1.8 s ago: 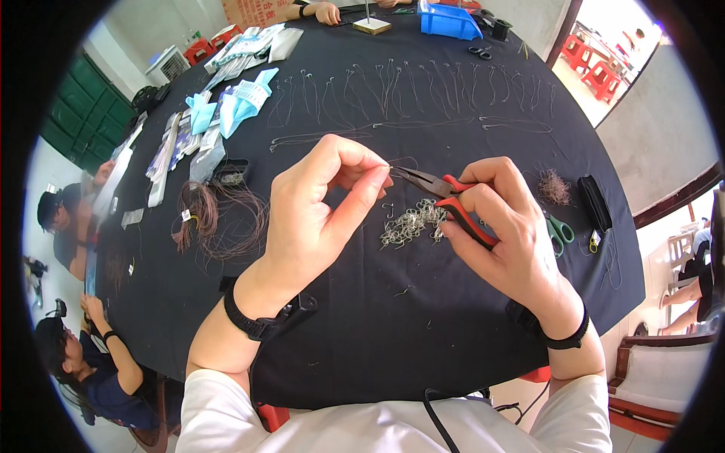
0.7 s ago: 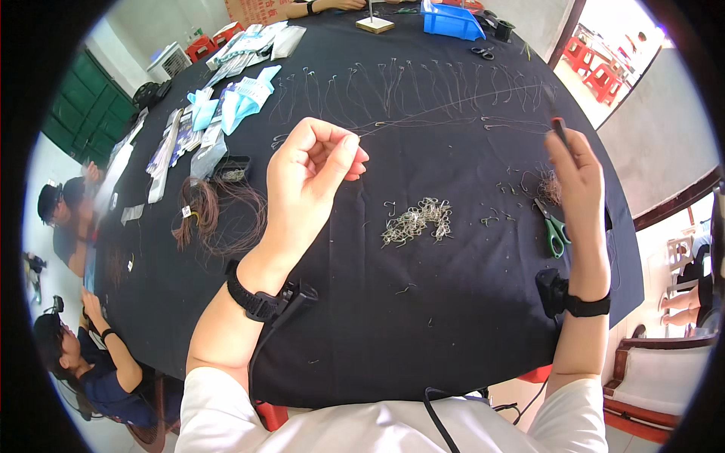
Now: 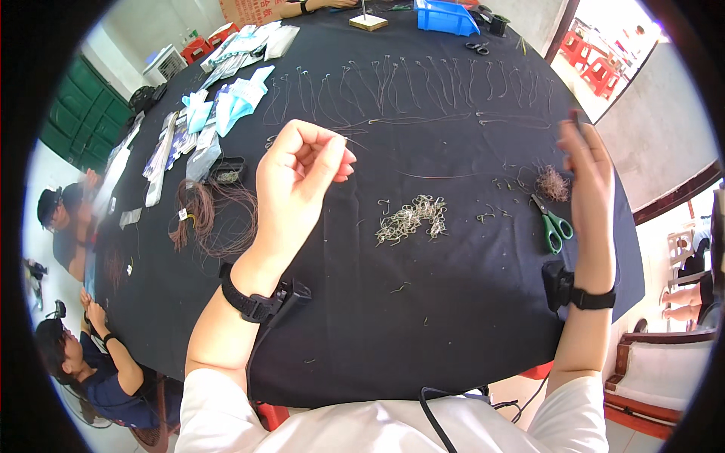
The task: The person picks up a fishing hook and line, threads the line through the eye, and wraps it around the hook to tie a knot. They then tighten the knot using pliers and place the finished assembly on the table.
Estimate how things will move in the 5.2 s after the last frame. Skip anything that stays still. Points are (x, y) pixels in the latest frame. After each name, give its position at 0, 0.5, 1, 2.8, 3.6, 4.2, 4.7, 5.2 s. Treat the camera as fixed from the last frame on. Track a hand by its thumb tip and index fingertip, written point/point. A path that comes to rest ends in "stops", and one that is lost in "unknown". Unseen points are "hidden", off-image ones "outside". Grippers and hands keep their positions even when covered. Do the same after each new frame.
red-handled needle-nose pliers: (574, 120) (441, 190) (437, 190) (427, 290) stops
thin brown fishing line: (406, 173) (390, 174) (386, 166) (473, 175) (465, 175) stops
small metal fishing hook: hidden (380, 166) (382, 166) (429, 226) stops
left hand: (340, 140)/(340, 147) (373, 174)/(366, 170) (373, 174)/(365, 171) (410, 226)/(420, 220) (403, 226)/(414, 219) (403, 225)/(413, 220) (405, 227)/(413, 222) (412, 226)/(414, 224)
right hand: (569, 136)/(569, 131) (452, 225)/(465, 213) (449, 224)/(463, 209) (438, 238)/(435, 232) (441, 229)/(444, 230) (442, 229)/(442, 226) (442, 232)/(446, 228) (443, 232)/(451, 223)

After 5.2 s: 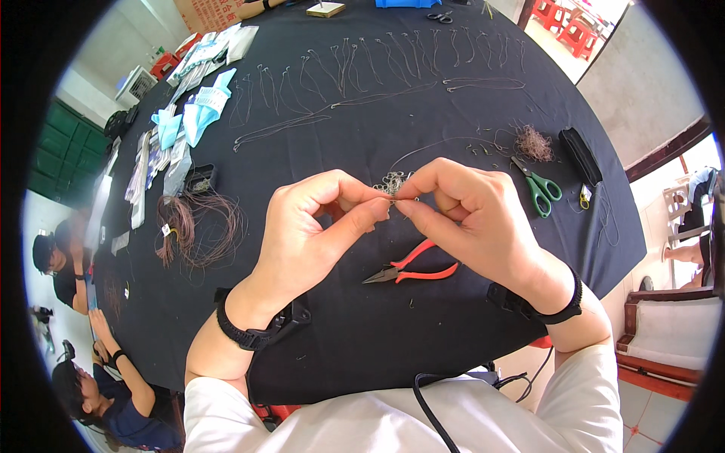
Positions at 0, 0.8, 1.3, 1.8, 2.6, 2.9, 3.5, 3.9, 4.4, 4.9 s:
thin brown fishing line: (424, 147) (424, 148) (427, 148) (427, 147) (432, 145) (427, 146) (307, 337) (341, 341) (340, 340) (296, 244)
small metal fishing hook: (392, 199) (392, 204) (392, 201) (393, 200) (400, 197) (398, 202) (397, 205) (397, 207) (391, 216) (405, 191)
left hand: (377, 208)/(379, 205) (381, 208)/(379, 209) (373, 208)/(375, 203) (376, 208)/(379, 201) (392, 208)/(392, 199) (386, 204)/(384, 198) (220, 131)/(230, 124) (381, 223)/(375, 218) (375, 207)/(374, 209) (304, 149)/(303, 137)
right hand: (410, 209)/(417, 198) (409, 211)/(410, 203) (410, 211)/(416, 199) (411, 208)/(409, 197) (414, 204)/(420, 196) (414, 210)/(419, 203) (397, 293)/(398, 279) (419, 203)/(413, 195) (415, 218)/(417, 211) (421, 197)/(424, 188)

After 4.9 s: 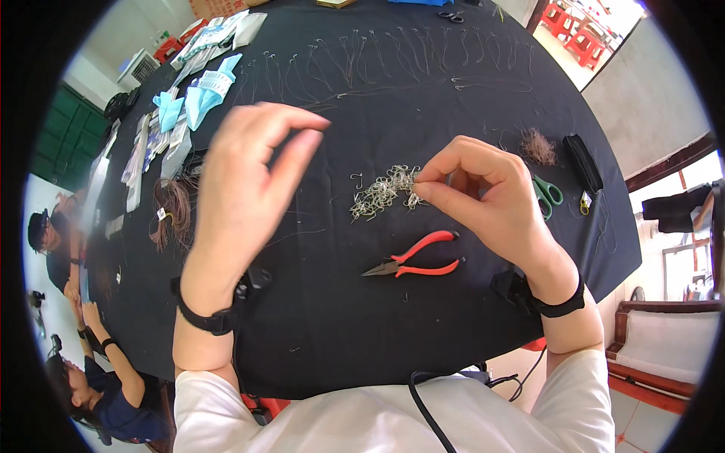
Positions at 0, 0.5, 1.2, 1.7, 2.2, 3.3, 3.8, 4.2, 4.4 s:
thin brown fishing line: (297, 233) (277, 195) (336, 229) (338, 222) (338, 224) (335, 227) stops
small metal fishing hook: (412, 185) (406, 187) (376, 153) (352, 133) (357, 139) (358, 141) (368, 149) (368, 151) (373, 154)
left hand: (311, 136)/(311, 123) (393, 181)/(396, 184) (366, 155)/(368, 160) (340, 139)/(348, 141) (347, 143)/(354, 148) (349, 145)/(352, 149) (359, 152)/(361, 158) (360, 153)/(360, 163) (365, 157)/(364, 166)
right hand: (428, 192)/(431, 183) (421, 194)/(427, 187) (438, 166)/(436, 162) (374, 165)/(376, 164) (377, 168)/(383, 167) (393, 218)/(398, 206) (395, 206)/(402, 204) (385, 213)/(393, 207) (396, 203)/(404, 200)

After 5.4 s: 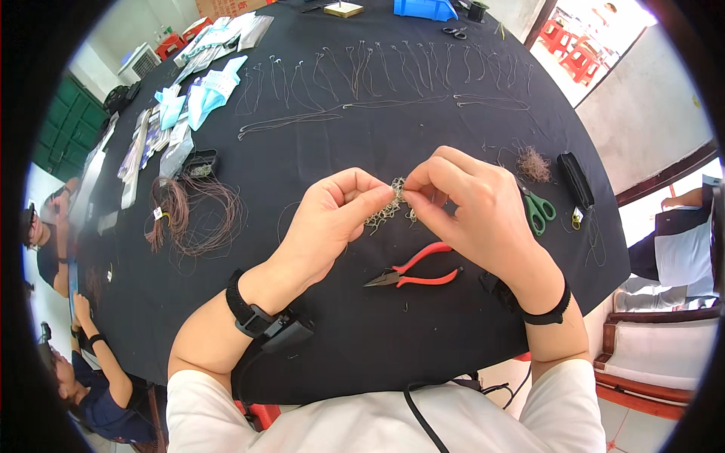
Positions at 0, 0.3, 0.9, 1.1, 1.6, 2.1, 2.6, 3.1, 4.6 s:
thin brown fishing line: (282, 213) (282, 215) (284, 216) (285, 215) (284, 217) (285, 217) (286, 218) (398, 191) (397, 185)
right hand: (415, 194)/(427, 192) (424, 189)/(428, 186) (421, 200)/(431, 194) (420, 195)/(428, 189) (411, 200)/(422, 195) (408, 202)/(417, 188) (415, 195)/(421, 188) (412, 200)/(422, 189) (408, 196)/(413, 185)

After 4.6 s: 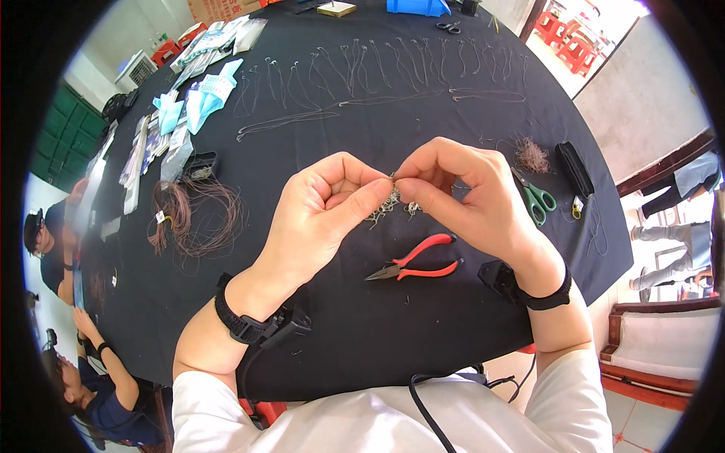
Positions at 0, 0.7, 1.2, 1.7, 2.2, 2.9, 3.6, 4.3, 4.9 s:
thin brown fishing line: (393, 179) (396, 185) (390, 179) (392, 178) (390, 174) (429, 162) (448, 149) (413, 162) (399, 188)
small metal fishing hook: (393, 180) (396, 188) (390, 181) (390, 181) (386, 181) (368, 161) (372, 172) (389, 182) (399, 190)
left hand: (384, 182)/(380, 188) (385, 188)/(380, 190) (381, 190)/(379, 190) (380, 182)/(379, 187) (376, 180)/(377, 188) (358, 162)/(360, 167) (362, 168)/(362, 175) (380, 181)/(379, 184) (386, 196)/(386, 193)
right hand: (404, 189)/(409, 178) (404, 177)/(387, 179) (404, 202)/(396, 176) (411, 189)/(407, 162) (409, 183)/(405, 156) (483, 127)/(477, 154) (544, 98)/(540, 102) (447, 141)/(441, 134) (418, 184)/(415, 179)

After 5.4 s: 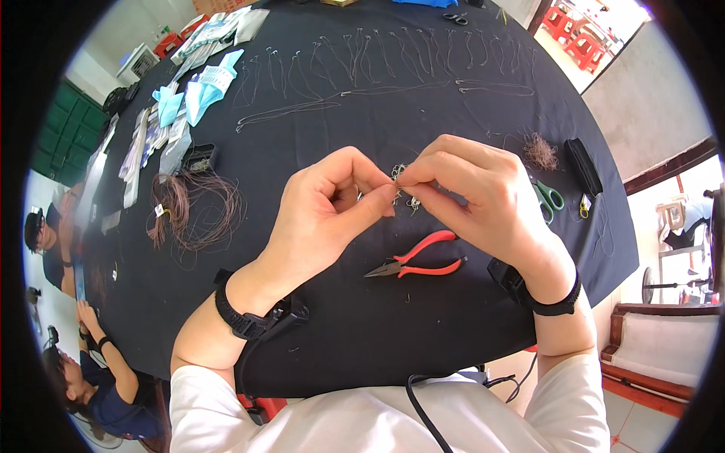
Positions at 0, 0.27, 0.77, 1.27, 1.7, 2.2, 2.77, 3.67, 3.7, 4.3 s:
thin brown fishing line: (397, 183) (401, 176) (406, 174) (405, 178) (400, 170) (406, 158) (398, 162) (391, 174) (391, 174) (398, 154)
small metal fishing hook: (397, 186) (394, 179) (398, 180) (397, 181) (389, 173) hidden hidden (389, 176) (389, 175) (390, 157)
left hand: (388, 192)/(383, 192) (379, 186)/(377, 186) (386, 184)/(392, 178) (385, 184)/(391, 179) (376, 177)/(372, 175) (373, 172)/(371, 176) (381, 181)/(380, 181) (380, 181)/(377, 177) (379, 182)/(377, 176) (382, 161)/(375, 161)
right hand: (419, 188)/(420, 184) (425, 180)/(431, 173) (429, 175)/(433, 171) (426, 180)/(431, 177) (423, 171)/(435, 165) (437, 154)/(444, 144) (399, 199)/(405, 187) (412, 182)/(422, 180) (412, 183)/(422, 181) (421, 156)/(413, 156)

